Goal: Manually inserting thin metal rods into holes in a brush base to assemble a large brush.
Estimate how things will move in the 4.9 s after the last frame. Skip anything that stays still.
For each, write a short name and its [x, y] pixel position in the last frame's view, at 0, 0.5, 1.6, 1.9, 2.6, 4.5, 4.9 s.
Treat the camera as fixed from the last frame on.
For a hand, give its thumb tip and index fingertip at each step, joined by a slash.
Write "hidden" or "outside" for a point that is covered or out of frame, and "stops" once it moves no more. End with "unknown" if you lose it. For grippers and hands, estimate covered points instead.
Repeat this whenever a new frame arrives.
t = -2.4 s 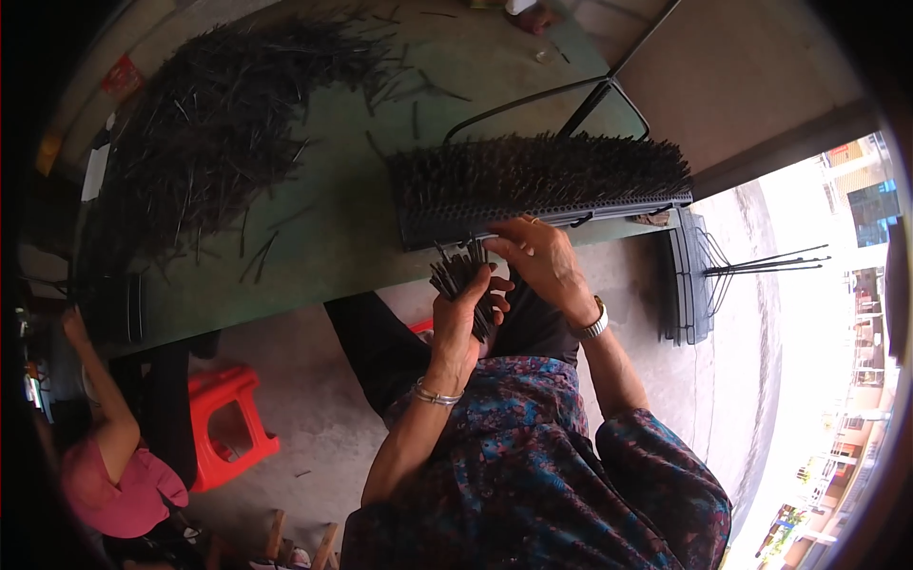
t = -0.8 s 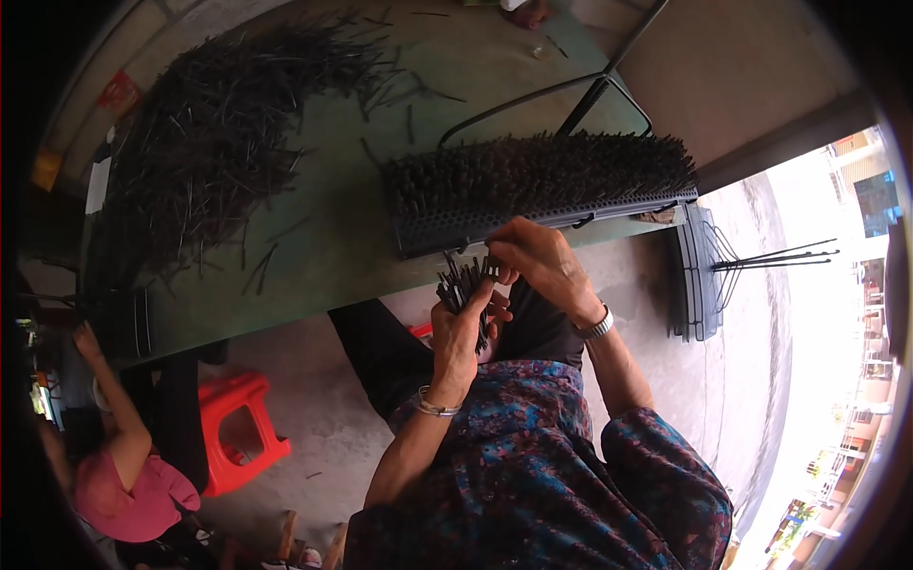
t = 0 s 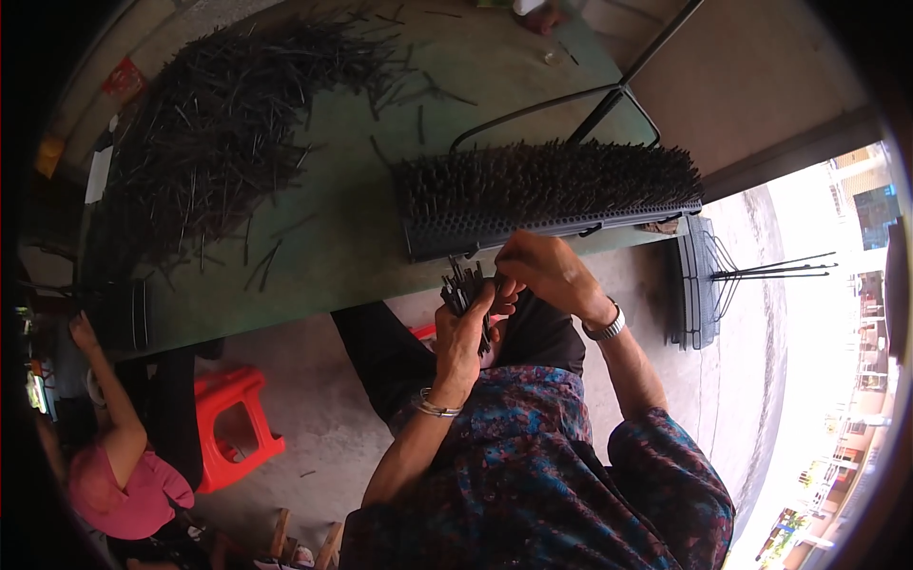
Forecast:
bundle of thin dark metal rods: [465, 294] [459, 279] [455, 276] [459, 278] [461, 286] stops
left hand: [491, 283]/[499, 289] [475, 261]/[487, 258] [475, 268]/[483, 265] [478, 269]/[484, 272] [482, 276]/[490, 278] [481, 278]/[490, 281] [486, 282]/[492, 281]
right hand: [505, 263]/[503, 263] [530, 199]/[531, 192] [506, 199]/[505, 193] [513, 193]/[510, 187] [510, 218]/[516, 194] [522, 214]/[521, 200] [499, 261]/[494, 257]

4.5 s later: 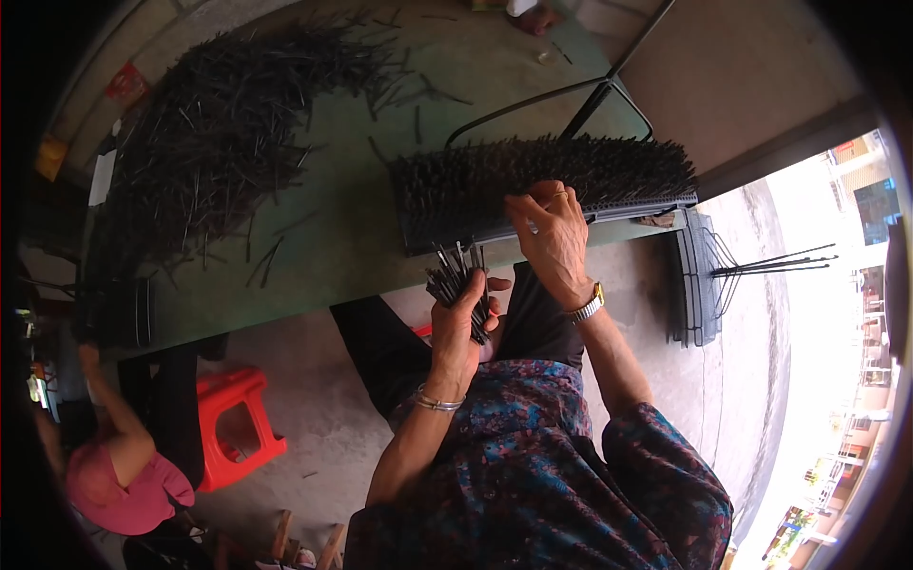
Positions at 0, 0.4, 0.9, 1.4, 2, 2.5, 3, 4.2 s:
bundle of thin dark metal rods: [458, 284] [457, 283] [434, 279] [449, 269] [446, 270] [448, 271] stops
left hand: [477, 271]/[486, 274] [482, 275]/[488, 274] [454, 260]/[464, 268] [464, 256]/[479, 257] [458, 259]/[474, 256] [461, 262]/[471, 260] [465, 265]/[476, 261] [468, 266]/[481, 262]
right hand: [516, 208]/[515, 194] [494, 254]/[490, 250] [507, 224]/[507, 219] [513, 190]/[517, 182] [514, 186]/[516, 182] [498, 190]/[501, 186] [494, 193]/[495, 186] [491, 190]/[491, 183]

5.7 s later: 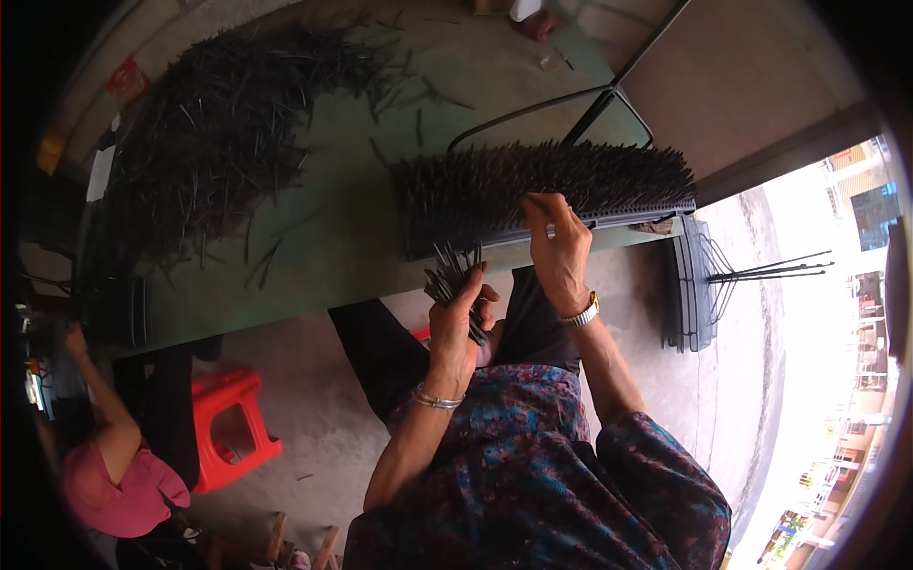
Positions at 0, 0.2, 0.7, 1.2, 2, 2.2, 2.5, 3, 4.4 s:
bundle of thin dark metal rods: [455, 281] [457, 282] [455, 284] [445, 285] [435, 281] [417, 277] [385, 269] [383, 258] [373, 260]
left hand: [477, 270]/[484, 269] [479, 275]/[487, 270] [482, 275]/[489, 273] [464, 270]/[475, 266] [449, 271]/[466, 269] [431, 264]/[448, 270] [396, 251]/[412, 259] [400, 243]/[403, 273] [387, 241]/[390, 271]
right hand: [530, 204]/[533, 196] [523, 217]/[522, 211] [496, 246]/[497, 234] [502, 233]/[500, 229] [506, 188]/[510, 183] [491, 196]/[494, 191] [489, 197]/[492, 192] [485, 197]/[486, 186] [605, 209]/[600, 228]

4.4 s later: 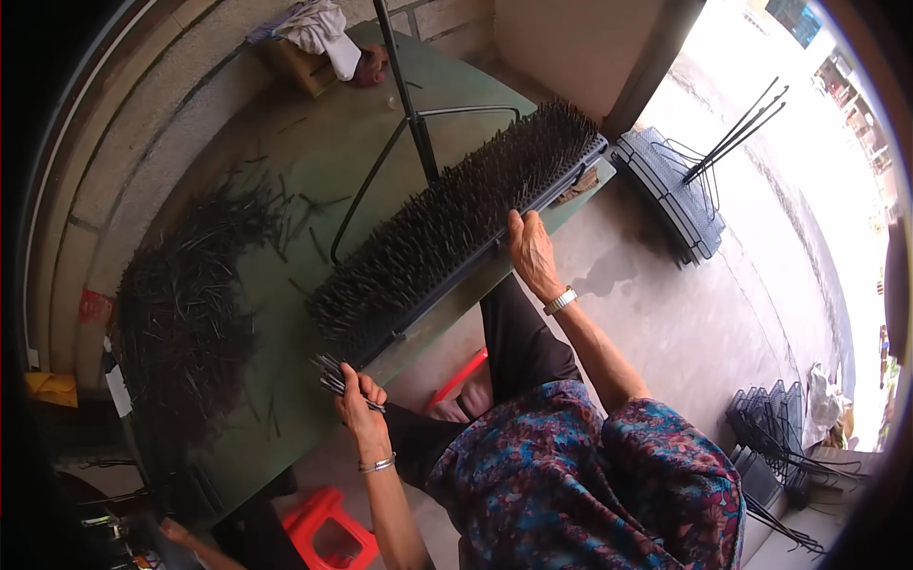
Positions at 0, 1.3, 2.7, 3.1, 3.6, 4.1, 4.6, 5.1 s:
bundle of thin dark metal rods: [340, 382] [367, 381] [409, 380] [396, 386] [401, 384] stops
perforated brush base with rods and wire frame: [456, 232] [429, 237] stops
left hand: [341, 361]/[357, 383] [386, 370]/[401, 373] [419, 373]/[443, 382] [404, 374]/[428, 374] [408, 374]/[426, 363] [405, 379]/[424, 365] [411, 376]/[429, 362] [409, 377]/[432, 366]
right hand: [512, 213]/[523, 229] [369, 366]/[377, 346] [420, 347]/[416, 342] [432, 321]/[429, 318] [405, 262]/[403, 255] [402, 263]/[401, 258] [389, 274]/[387, 268] [392, 279]/[383, 266]

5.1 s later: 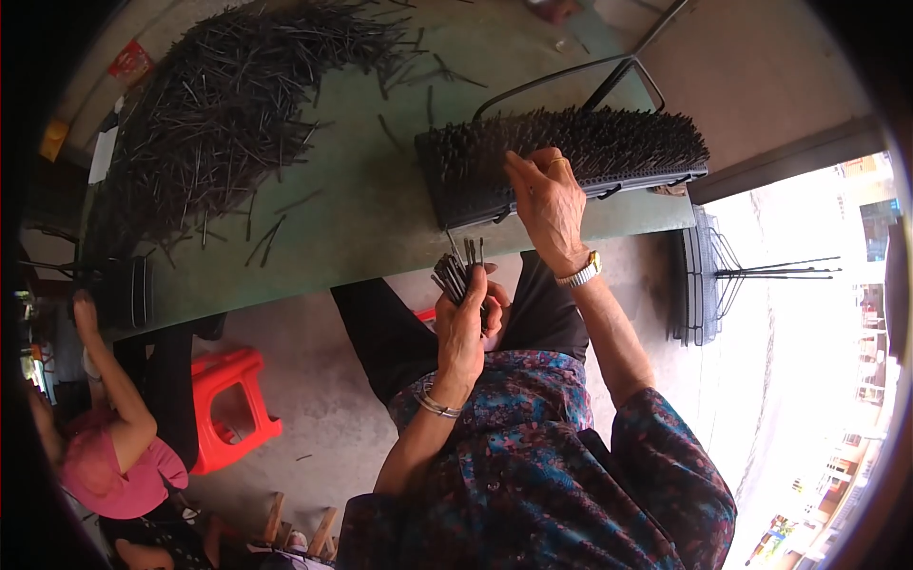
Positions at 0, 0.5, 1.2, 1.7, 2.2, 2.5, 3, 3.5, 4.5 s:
left hand: [476, 267]/[495, 271] [498, 269]/[511, 280] [481, 261]/[497, 261] [483, 267]/[499, 267] [480, 265]/[494, 267] [484, 264]/[497, 270] [483, 265]/[502, 267] [493, 268]/[513, 280] [466, 258]/[488, 257]
right hand: [514, 170]/[513, 154] [505, 247]/[501, 236] [565, 174]/[561, 165] [556, 182]/[554, 169] [529, 175]/[530, 167] [530, 176]/[533, 165] [529, 180]/[528, 159] [512, 240]/[500, 235] [528, 167]/[530, 159]

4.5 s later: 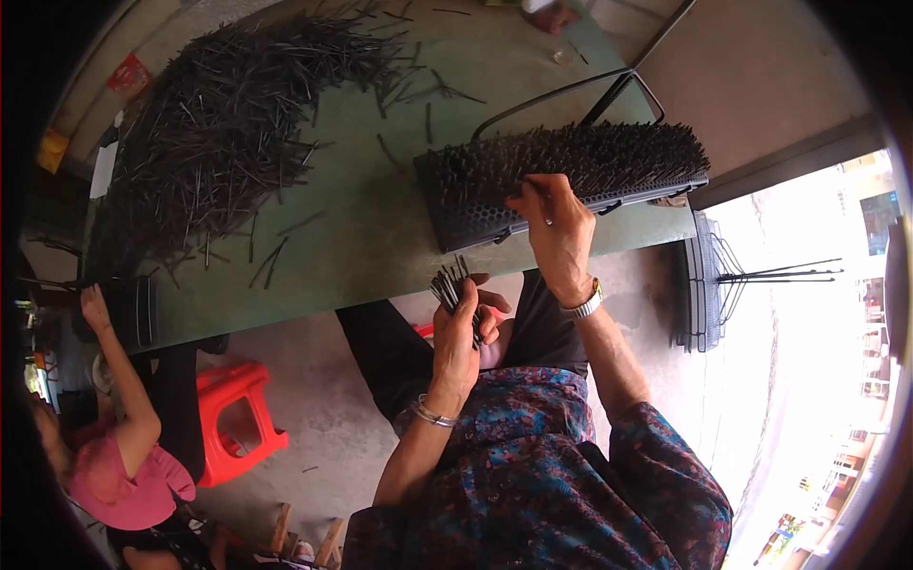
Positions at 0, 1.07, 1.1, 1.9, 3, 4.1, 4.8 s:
left hand: [468, 280]/[490, 278] [473, 283]/[492, 289] [474, 283]/[493, 289] [472, 282]/[492, 281] [481, 283]/[500, 287] [483, 288]/[503, 290] [490, 290]/[508, 297]
right hand: [528, 188]/[531, 181] [508, 211]/[510, 188] [506, 218]/[507, 194] [526, 243]/[523, 238] [517, 218]/[517, 194] [525, 232]/[527, 214] [500, 271]/[490, 266]

